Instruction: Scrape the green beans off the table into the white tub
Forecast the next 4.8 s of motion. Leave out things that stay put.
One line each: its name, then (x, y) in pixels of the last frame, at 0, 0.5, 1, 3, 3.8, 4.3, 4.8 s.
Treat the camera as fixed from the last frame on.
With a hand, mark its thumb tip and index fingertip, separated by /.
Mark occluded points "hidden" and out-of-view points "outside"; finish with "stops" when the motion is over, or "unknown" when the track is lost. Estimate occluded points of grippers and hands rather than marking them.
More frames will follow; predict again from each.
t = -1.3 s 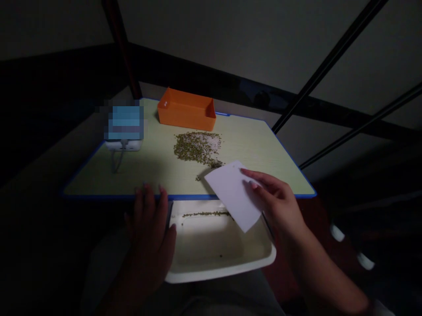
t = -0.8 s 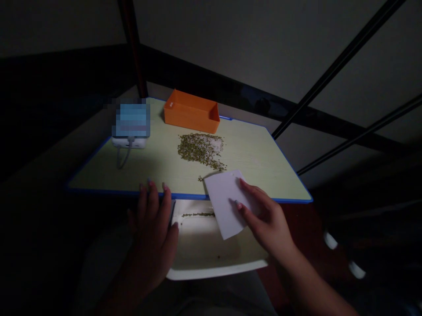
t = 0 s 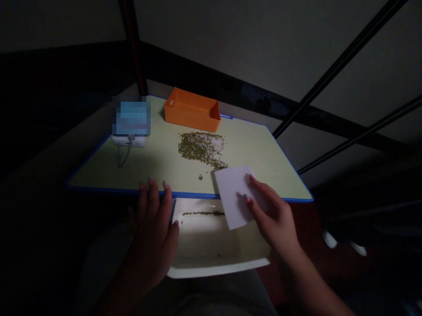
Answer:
white plastic scraper: (236, 196) (228, 196) (242, 192) (255, 167) (265, 168) (243, 167) (234, 166)
right hand: (246, 197)/(246, 178) (238, 197)/(237, 177) (252, 194)/(251, 177) (262, 182)/(254, 171) (271, 176)/(265, 171) (256, 163)/(255, 166) (245, 160)/(246, 165)

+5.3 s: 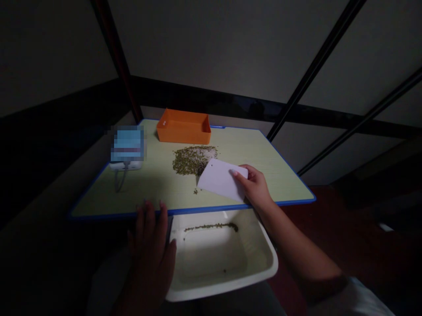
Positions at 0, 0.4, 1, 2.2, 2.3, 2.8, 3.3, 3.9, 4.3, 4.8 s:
white plastic scraper: (223, 179) (223, 180) (222, 181) (213, 180) (211, 179) (205, 178) (206, 184) (208, 188) (209, 189) (218, 171)
right hand: (231, 171)/(234, 174) (231, 172)/(235, 175) (229, 173)/(232, 176) (220, 174)/(225, 172) (218, 173)/(222, 170) (209, 169)/(211, 165) (210, 174)/(210, 170) (213, 179)/(213, 174) (214, 178)/(214, 174) (230, 164)/(229, 160)

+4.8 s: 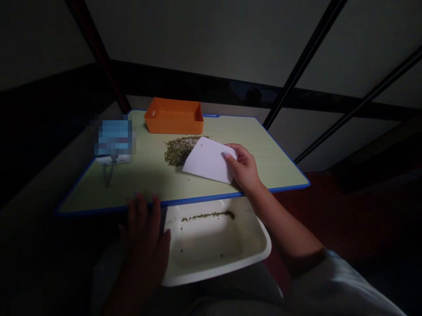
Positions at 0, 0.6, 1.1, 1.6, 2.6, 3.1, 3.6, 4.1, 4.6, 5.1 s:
white plastic scraper: (210, 161) (212, 167) (213, 166) (212, 163) (212, 170) (207, 171) (207, 175) (207, 178) (214, 161) (186, 196)
right hand: (222, 153)/(222, 149) (220, 155)/(220, 153) (221, 155)/(222, 153) (221, 155)/(220, 151) (219, 158)/(218, 155) (214, 161)/(212, 156) (212, 163)/(209, 159) (212, 164)/(210, 160) (224, 151)/(228, 152) (194, 219)/(175, 202)

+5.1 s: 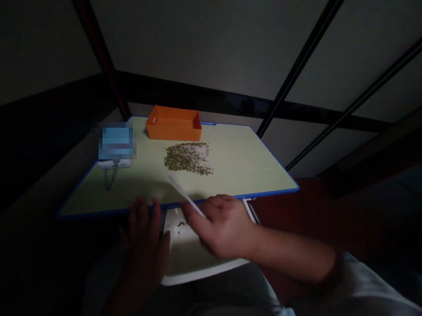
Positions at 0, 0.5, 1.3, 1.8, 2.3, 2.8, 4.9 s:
white plastic scraper: (187, 197) (210, 157) (205, 169) (208, 166) (209, 171) (214, 164) (235, 169)
right hand: (194, 219)/(177, 203) (221, 159)/(216, 161) (218, 169)/(210, 168) (220, 168)/(211, 163) (221, 170)/(210, 165) (228, 165)/(219, 159) (242, 159)/(239, 157)

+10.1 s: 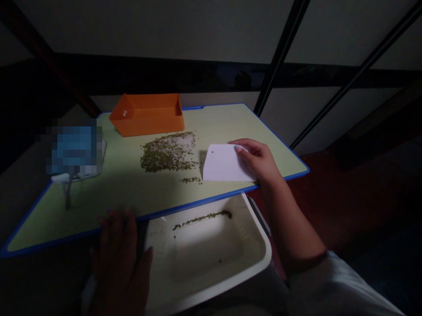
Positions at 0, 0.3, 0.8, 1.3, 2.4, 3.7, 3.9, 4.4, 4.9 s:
white plastic scraper: (228, 163) (228, 163) (229, 161) (225, 162) (220, 166) (220, 169) (216, 168) (218, 170) (224, 163)
left hand: (142, 240)/(126, 211) (142, 242)/(126, 212) (142, 240)/(126, 212) (143, 241)/(128, 211) (143, 238)/(129, 212) (144, 240)/(129, 211) (144, 238)/(129, 213) (141, 239)/(126, 213) (134, 237)/(122, 212)
right hand: (234, 148)/(229, 146) (235, 148)/(230, 146) (236, 147)/(233, 144) (231, 148)/(226, 146) (225, 154)/(220, 149) (224, 156)/(219, 150) (222, 158)/(216, 149) (224, 156)/(217, 149) (230, 148)/(224, 144)

